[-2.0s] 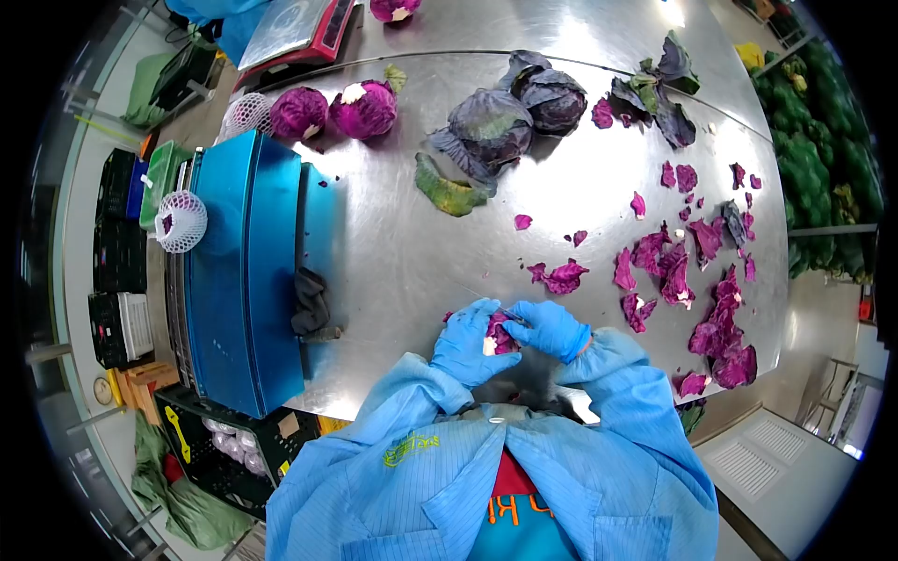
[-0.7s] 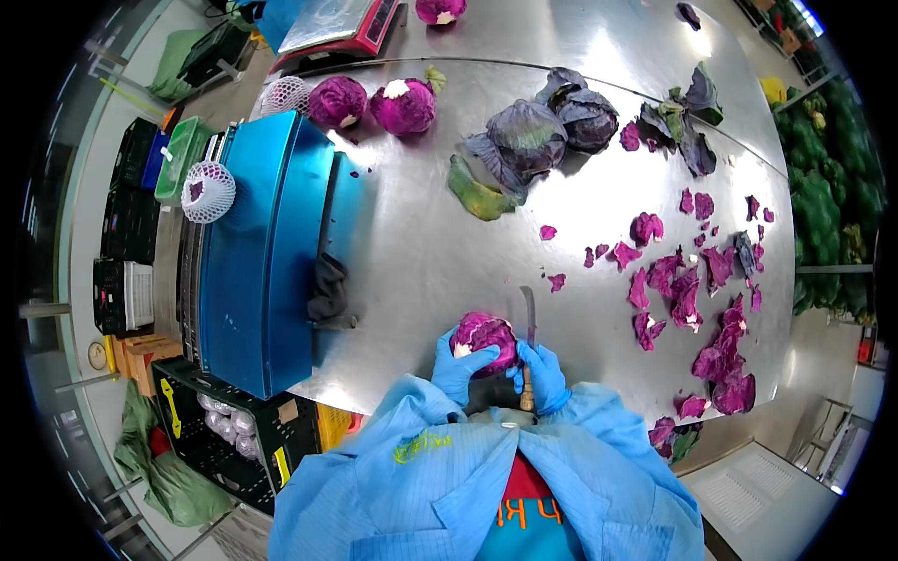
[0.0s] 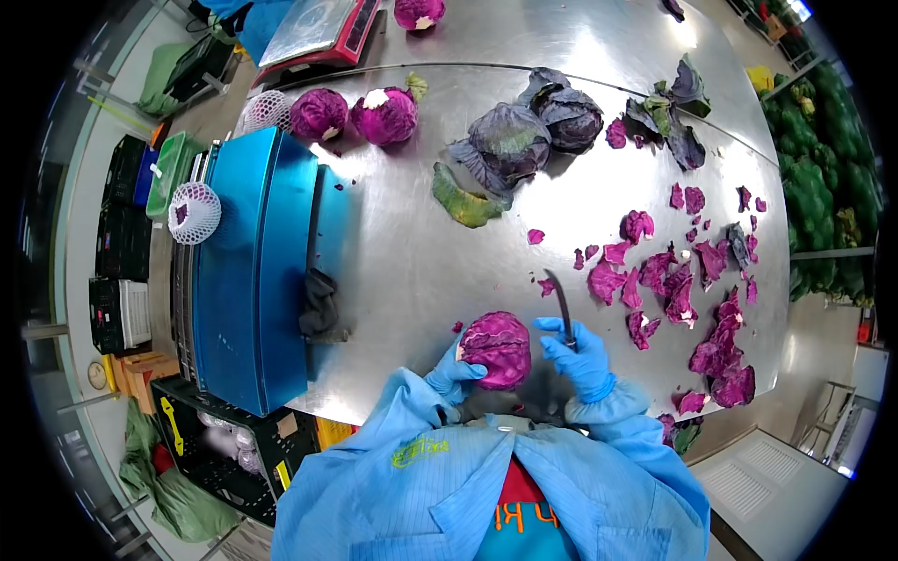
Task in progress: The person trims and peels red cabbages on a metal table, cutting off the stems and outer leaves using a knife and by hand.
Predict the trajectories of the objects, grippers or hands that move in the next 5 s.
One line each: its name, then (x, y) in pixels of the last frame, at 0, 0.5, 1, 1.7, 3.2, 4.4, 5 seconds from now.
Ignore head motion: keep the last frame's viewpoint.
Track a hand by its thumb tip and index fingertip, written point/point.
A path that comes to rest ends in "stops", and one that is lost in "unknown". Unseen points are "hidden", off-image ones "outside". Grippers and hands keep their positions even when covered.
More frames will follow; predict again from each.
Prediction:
peeled red cabbage: (495, 351) (499, 361) (505, 366) (510, 374) (502, 359) (508, 346) (495, 330)
curved knife with wooden handle: (564, 311) (521, 346) (540, 343) hidden (538, 338) (656, 290) (514, 347)
left hand: (487, 370)/(500, 327) (490, 371)/(508, 341) (496, 375)/(518, 344) (497, 395)/(509, 334) (507, 383)/(509, 321) (511, 379)/(503, 307) (515, 361)/(473, 297)
right hand: (543, 342)/(545, 321) (526, 360)/(525, 332) (534, 365)/(536, 343) (593, 296)/(599, 276) (530, 368)/(529, 351) (637, 284)/(647, 271) (513, 369)/(529, 375)

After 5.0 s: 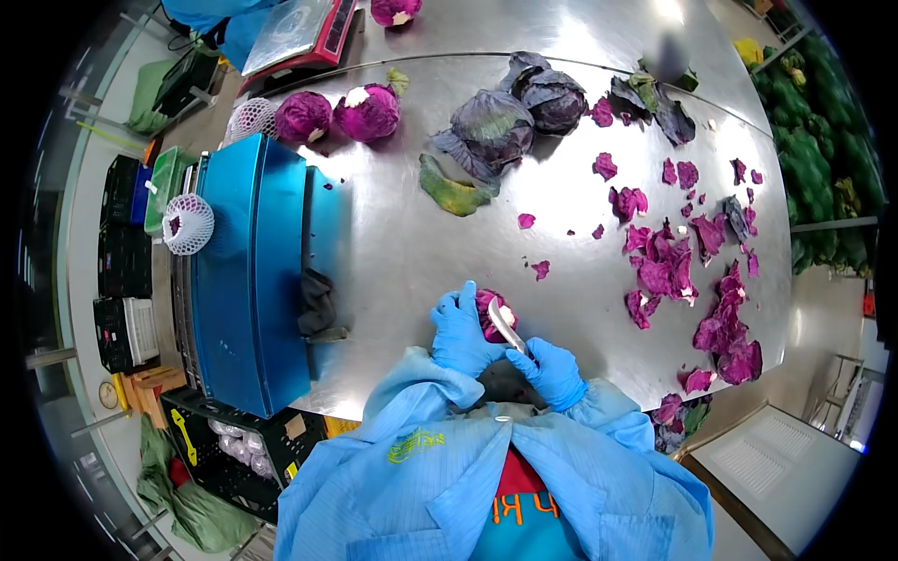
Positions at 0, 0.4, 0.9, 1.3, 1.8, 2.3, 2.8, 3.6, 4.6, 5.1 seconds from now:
peeled red cabbage: (490, 317) (497, 314) (486, 332) (492, 329) (496, 322) (497, 321) (495, 325) (493, 323) (462, 352) (465, 347)
curved knife with wooden handle: (509, 332) (511, 327) (538, 303) (503, 335) (508, 317) (504, 309) (525, 302) (490, 308) (505, 307) (503, 330)
left hand: (512, 347)/(465, 285) (517, 344)/(476, 290) (506, 358)/(458, 302) (506, 360)/(466, 294) (511, 349)/(465, 292) (516, 346)/(465, 294) (512, 352)/(470, 288) (500, 337)/(488, 306) (469, 363)/(436, 328) (477, 367)/(442, 322)
right hand: (510, 355)/(527, 360) (514, 350)/(531, 355) (542, 314)/(543, 331) (511, 358)/(525, 364) (518, 330)/(524, 352) (515, 324)/(530, 340) (516, 331)/(521, 310) (494, 336)/(497, 302) (490, 328)/(490, 322) (486, 335)/(494, 326)

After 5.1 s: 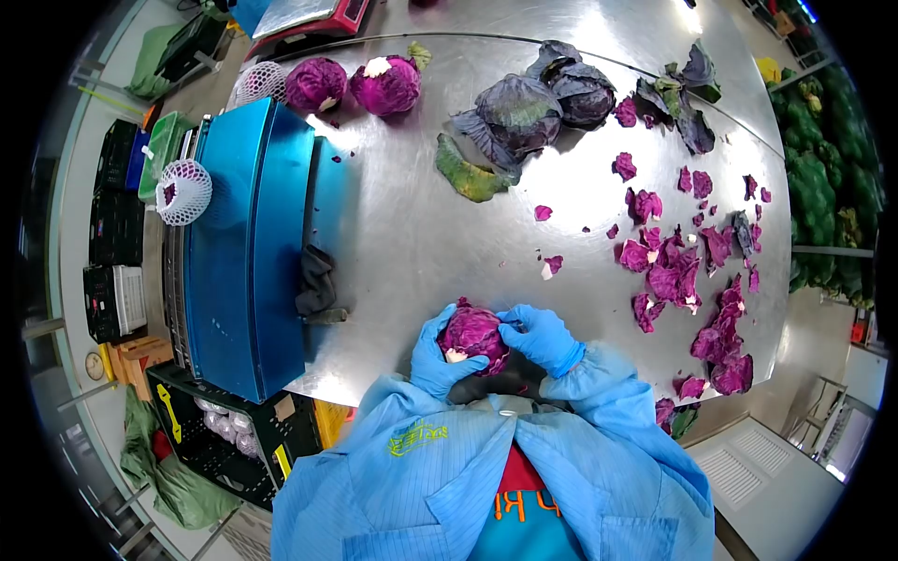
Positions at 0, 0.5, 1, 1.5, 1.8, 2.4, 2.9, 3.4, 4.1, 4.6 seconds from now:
peeled red cabbage: (473, 339) (482, 334) (481, 337) (486, 351) (493, 351) (496, 380) (496, 374) (488, 362) (497, 322) (466, 313)
curved knife with wooden handle: (514, 324) (524, 304) (514, 304) (607, 232) (533, 285) (511, 302) (493, 315) (516, 306) (547, 293) (542, 307)
left hand: (485, 362)/(451, 311) (495, 362)/(463, 301) (490, 365)/(464, 300) (460, 348)/(497, 312) (475, 346)/(504, 317) (488, 397)/(521, 348) (498, 394)/(525, 337) (485, 383)/(507, 326) (495, 329)/(495, 293) (431, 317)/(466, 292)
right hand: (497, 329)/(504, 320) (506, 327)/(501, 316) (509, 336)/(510, 315) (593, 259)/(626, 213) (518, 339)/(514, 313) (574, 265)/(575, 243) (498, 362)/(498, 338) (535, 274)/(538, 274) (522, 309)/(522, 287) (621, 264)/(638, 240)

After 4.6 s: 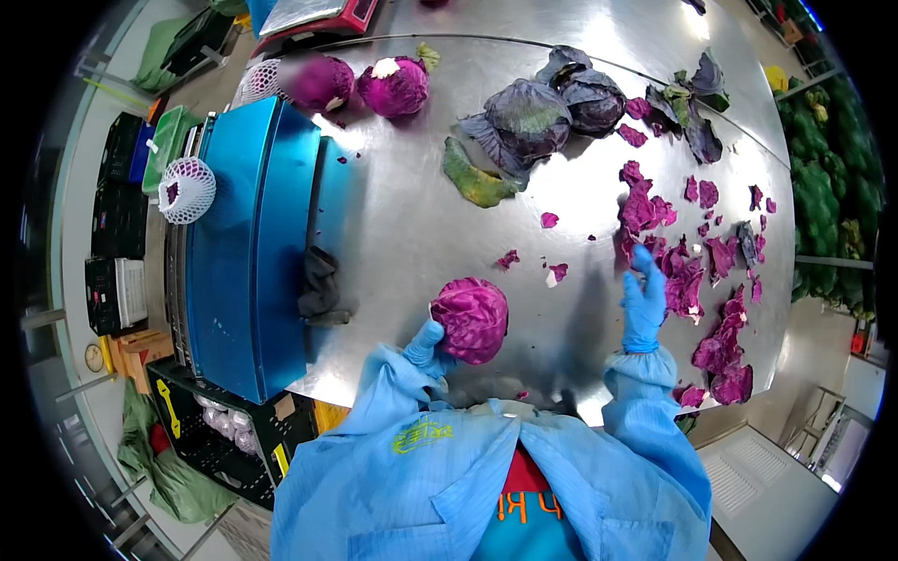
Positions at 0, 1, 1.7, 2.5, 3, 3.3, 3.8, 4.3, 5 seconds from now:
peeled red cabbage: (470, 320) (507, 321) (446, 303) (460, 308) (427, 299) (469, 310) (516, 324) stops
curved knife with wooden handle: (546, 316) (537, 339) (541, 292) (521, 317) (515, 310) (568, 273) (530, 330) (521, 317) (540, 296)
left hand: (435, 324)/(470, 298) (516, 353)/(482, 282) (402, 303)/(469, 291) (414, 310)/(462, 288) (380, 310)/(437, 267) (490, 332)/(450, 278) (535, 349)/(490, 292) (538, 345)/(501, 291) (536, 344)/(504, 292)
right hand: (626, 273)/(643, 250) (538, 335)/(539, 342) (516, 317)/(514, 297) (505, 313)/(518, 306) (501, 305)/(484, 297) (550, 275)/(551, 257) (540, 349)/(550, 357) (537, 332)/(546, 346) (558, 307)/(562, 322)

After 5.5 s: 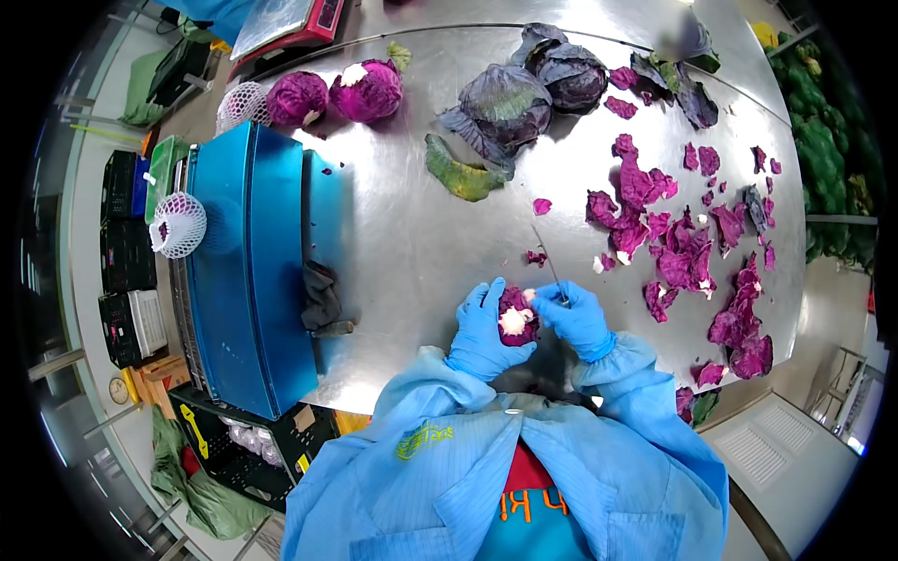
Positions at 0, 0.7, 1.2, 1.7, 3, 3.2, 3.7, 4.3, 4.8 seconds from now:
peeled red cabbage: (515, 317) (512, 318) (512, 316) (511, 318) (512, 307) (497, 308) (494, 317) (503, 317) (532, 343)
curved knife with wooden handle: (551, 269) (520, 321) (534, 312) (543, 307) (555, 301) (609, 257) (519, 299) (515, 334) (551, 345)
left hand: (528, 344)/(496, 283) (523, 345)/(487, 285) (523, 344)/(491, 284) (523, 348)/(491, 286) (528, 340)/(484, 283) (515, 335)/(476, 285) (507, 351)/(479, 286) (512, 356)/(491, 285) (538, 378)/(523, 309)
right hand: (537, 294)/(543, 293) (538, 331)/(548, 332) (529, 310)/(542, 324) (520, 320)/(521, 292) (545, 307)/(544, 288) (597, 279)/(601, 257) (521, 329)/(521, 300) (533, 332)/(543, 325) (565, 364)/(575, 354)

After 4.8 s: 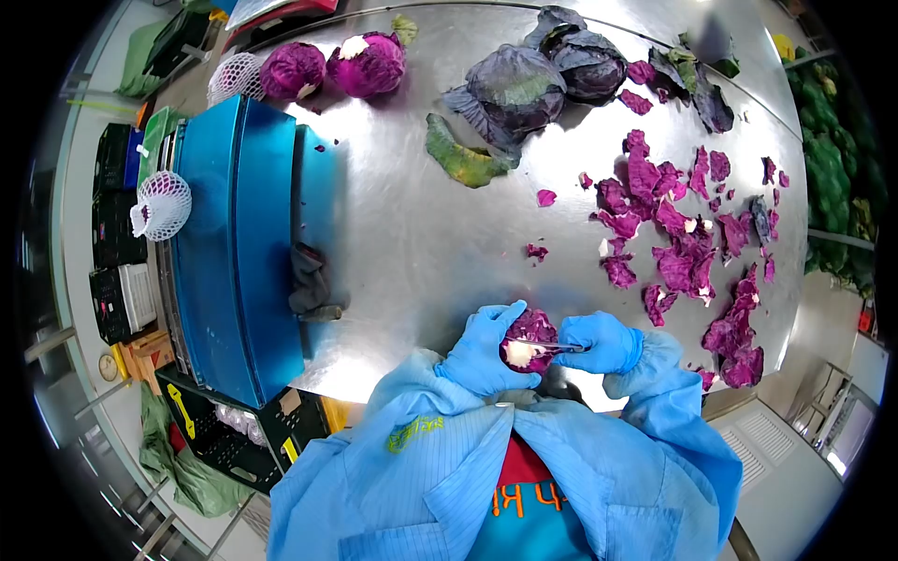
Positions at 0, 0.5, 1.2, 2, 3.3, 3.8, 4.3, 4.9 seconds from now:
peeled red cabbage: (528, 342) (502, 323) (487, 318) (479, 300) (476, 291) (461, 306) (477, 298) (493, 301)
curved knife with wooden handle: (547, 346) (555, 315) (515, 292) (482, 303) (525, 289) (511, 308) (495, 330) hidden
left hand: (532, 379)/(520, 306) (508, 350)/(492, 294) (482, 351)/(485, 276) (500, 329)/(454, 266) (494, 307)/(449, 260) (443, 303)/(456, 273) (459, 287)/(473, 276) (504, 312)/(469, 270)
right hand: (561, 367)/(572, 357) (529, 319)/(529, 295) (511, 322)/(497, 282) (504, 314)/(490, 278) (504, 313)/(511, 305) (629, 260)/(648, 239) (494, 336)/(508, 320) (578, 272)/(567, 273)

